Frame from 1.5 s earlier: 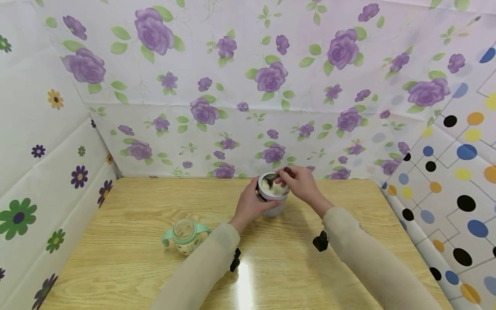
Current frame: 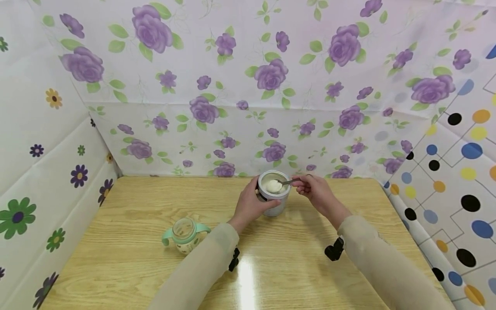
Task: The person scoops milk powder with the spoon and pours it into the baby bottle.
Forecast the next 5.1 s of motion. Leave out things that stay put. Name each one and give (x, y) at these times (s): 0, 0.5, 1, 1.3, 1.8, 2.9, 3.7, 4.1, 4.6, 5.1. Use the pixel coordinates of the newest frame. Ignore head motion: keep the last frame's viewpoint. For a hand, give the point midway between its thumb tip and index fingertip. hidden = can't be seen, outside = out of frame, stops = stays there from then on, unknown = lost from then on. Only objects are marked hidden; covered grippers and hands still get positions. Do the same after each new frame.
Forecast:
left hand: (269, 187) (270, 187) (270, 187) (270, 187) (269, 187) (231, 188) (182, 212) (177, 220) (178, 224) (181, 226)

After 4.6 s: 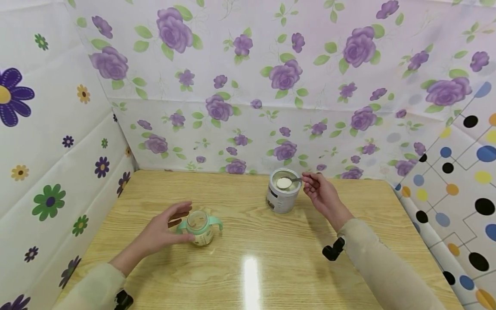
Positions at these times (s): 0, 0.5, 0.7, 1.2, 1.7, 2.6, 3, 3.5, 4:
dark brown spoon: (297, 180) (297, 180) (296, 181) (297, 178) (289, 172) (241, 180) (220, 192) (211, 202) (207, 207)
right hand: (304, 173) (304, 173) (304, 173) (305, 170) (296, 164) (249, 169) (228, 180) (215, 190) (206, 200)

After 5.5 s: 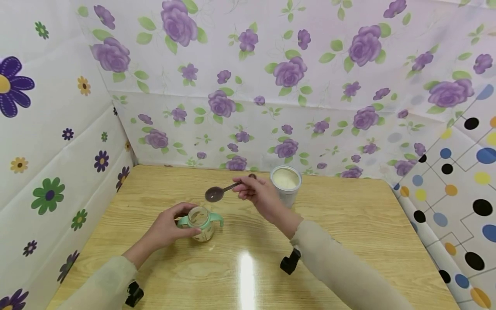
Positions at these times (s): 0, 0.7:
dark brown spoon: (228, 188) (300, 169)
right hand: (235, 179) (303, 162)

